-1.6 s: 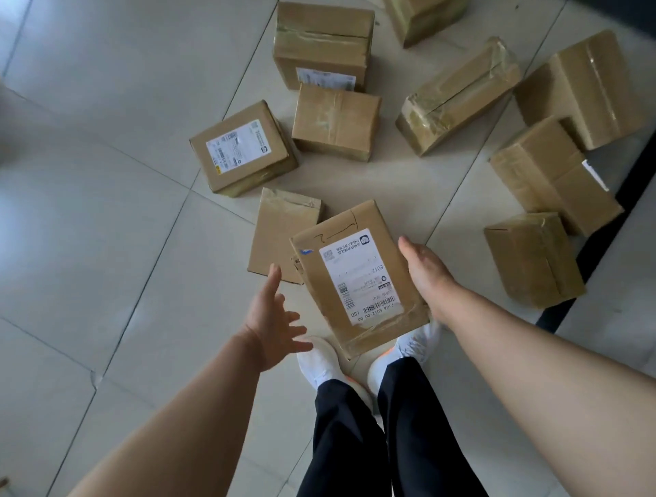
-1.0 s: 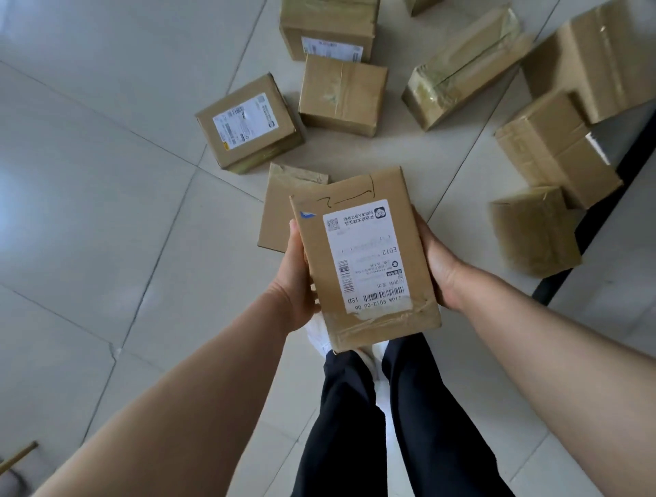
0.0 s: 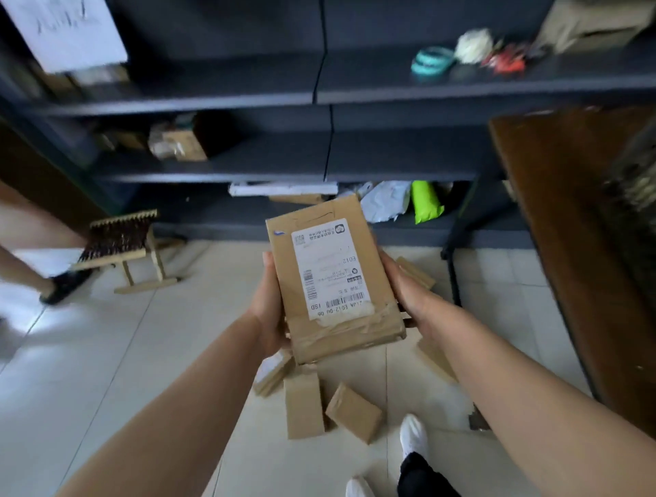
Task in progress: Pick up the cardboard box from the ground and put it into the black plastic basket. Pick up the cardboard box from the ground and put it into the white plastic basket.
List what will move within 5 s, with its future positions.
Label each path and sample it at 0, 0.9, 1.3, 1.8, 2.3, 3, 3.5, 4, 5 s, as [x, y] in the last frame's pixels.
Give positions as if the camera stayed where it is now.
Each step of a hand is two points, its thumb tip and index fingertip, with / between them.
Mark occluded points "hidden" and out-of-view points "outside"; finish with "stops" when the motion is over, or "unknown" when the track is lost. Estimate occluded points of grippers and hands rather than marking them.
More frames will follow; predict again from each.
large cardboard box with white label and blue mark: [334, 279] outside outside outside outside outside outside hidden hidden

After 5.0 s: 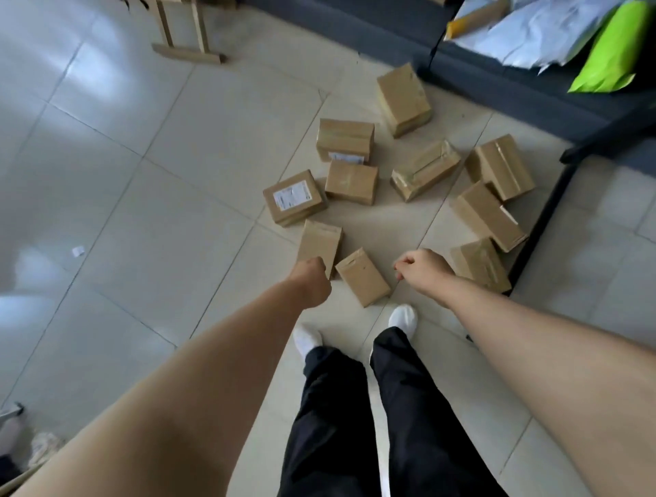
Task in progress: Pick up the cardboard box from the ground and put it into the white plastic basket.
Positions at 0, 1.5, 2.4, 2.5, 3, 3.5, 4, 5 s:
small cardboard box with yellow-cornered label: [363, 277] [387, 267] [390, 264] [390, 264] [390, 264] [390, 264] [390, 264] hidden
labelled cardboard box with handwritten 8-1: [319, 246] [319, 246] [314, 246] [308, 248] [306, 260] [302, 269] [314, 264] [387, 276]
left hand: [321, 278]/[319, 267] [357, 275]/[359, 269] [335, 267]/[297, 248] [324, 258]/[290, 247] [293, 274]/[290, 275] [280, 269]/[292, 275] [298, 255]/[306, 263] [371, 252]/[377, 267]
right hand: [400, 262]/[393, 274] [384, 264]/[395, 263] [341, 263]/[338, 259] [336, 258]/[338, 256] [326, 267]/[328, 263] [321, 265]/[325, 260] [324, 260]/[334, 260] [409, 272]/[390, 272]

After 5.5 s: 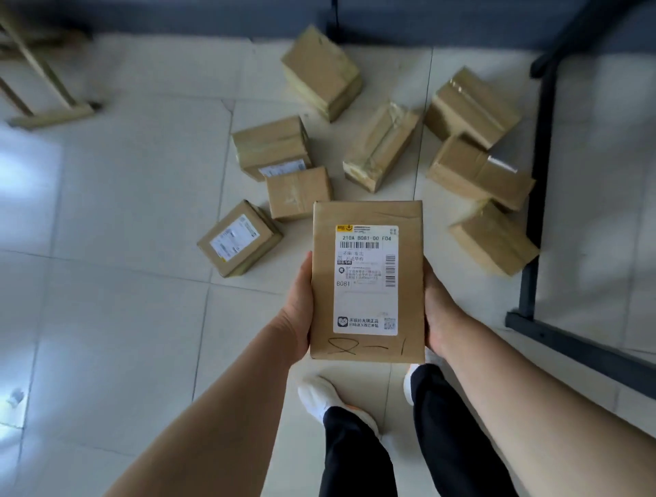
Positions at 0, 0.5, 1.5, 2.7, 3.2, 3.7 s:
labelled cardboard box with handwritten 8-1: [368, 281] [415, 123] hidden hidden hidden hidden
left hand: [316, 250]/[361, 272] outside/[385, 112] unknown
right hand: [411, 249]/[373, 272] outside/[441, 127] unknown

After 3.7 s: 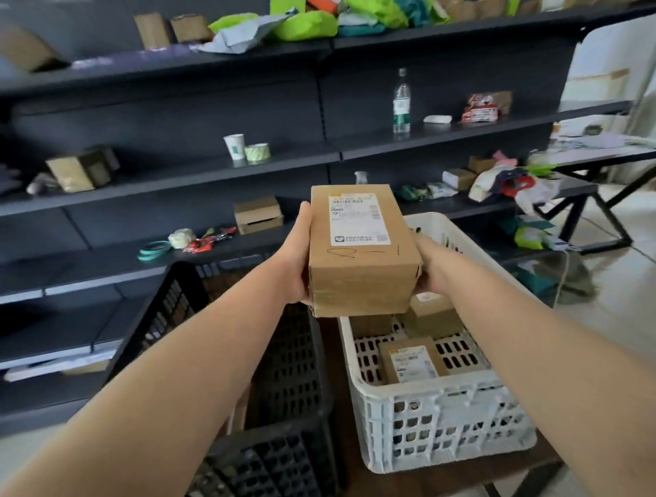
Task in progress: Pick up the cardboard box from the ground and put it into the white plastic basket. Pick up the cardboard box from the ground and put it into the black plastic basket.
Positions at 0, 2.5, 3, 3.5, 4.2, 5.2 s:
left hand: [307, 201]/[345, 242] outside outside outside outside outside
right hand: [385, 223]/[377, 254] outside outside outside outside outside

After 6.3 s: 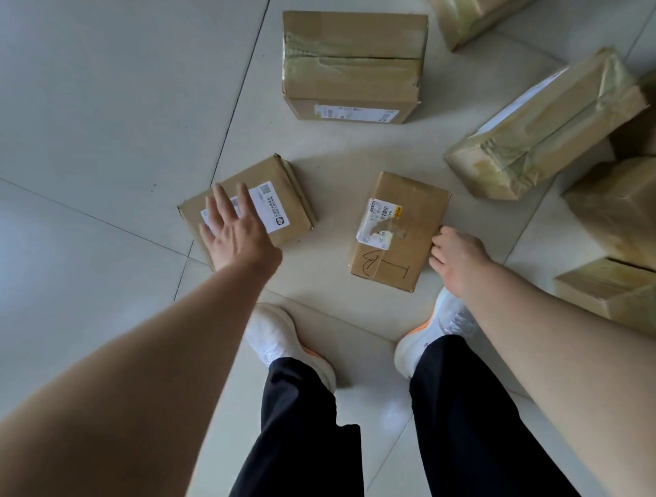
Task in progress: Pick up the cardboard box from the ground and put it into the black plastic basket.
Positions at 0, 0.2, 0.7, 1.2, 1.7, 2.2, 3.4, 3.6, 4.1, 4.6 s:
cardboard box with white label and yellowish tape: [249, 210] [249, 211] [262, 212] [295, 249] [343, 242] [393, 226] hidden hidden hidden hidden
left hand: [268, 251]/[233, 183] [263, 266]/[215, 187] [278, 257]/[236, 180] [244, 266]/[287, 267] [280, 247]/[307, 244] [365, 204]/[390, 213] unknown
right hand: [436, 248]/[426, 237] [432, 251]/[437, 238] [316, 242]/[312, 239] [326, 233]/[314, 259] [402, 241]/[382, 248] [445, 215]/[426, 220] unknown

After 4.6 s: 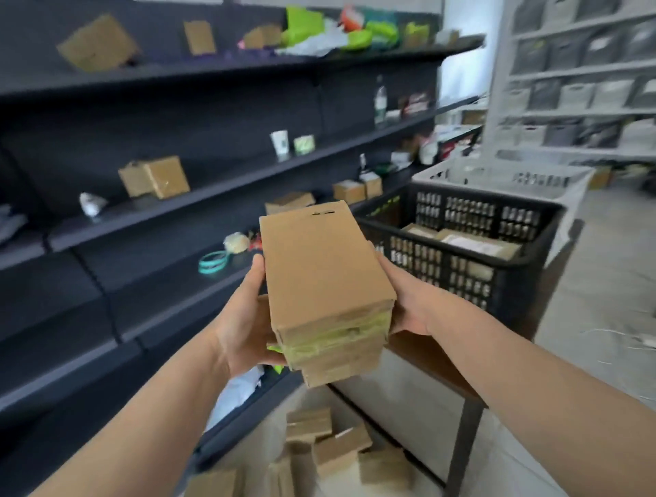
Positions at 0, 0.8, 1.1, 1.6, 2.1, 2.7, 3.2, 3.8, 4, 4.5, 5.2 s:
small taped cardboard box with torn label: [343, 367] [491, 226] [503, 230] [498, 244] [483, 243] [483, 243] [483, 243] [483, 243] [483, 243] [483, 243] hidden
cardboard box with white label and yellowish tape: [326, 279] [510, 144] [511, 159] [509, 169] [515, 161] [531, 144] [542, 170] [527, 175] [524, 184] [518, 201] [523, 185]
left hand: [258, 255]/[315, 293] [478, 111]/[498, 148] [480, 135]/[495, 167] [486, 149]/[499, 175] [501, 136]/[506, 160] [523, 118]/[521, 143] [523, 163]/[523, 171] [508, 160]/[506, 181] [504, 172]/[508, 188] [525, 178]/[480, 192] [526, 164]/[507, 176]
right hand: [363, 237]/[343, 283] [543, 105]/[510, 155] [530, 129]/[522, 166] [517, 147]/[513, 173] [517, 138]/[514, 163] [542, 117]/[525, 140] [543, 146]/[537, 156] [525, 156]/[515, 154] [519, 161]/[504, 160] [515, 189]/[513, 200] [512, 163]/[507, 182]

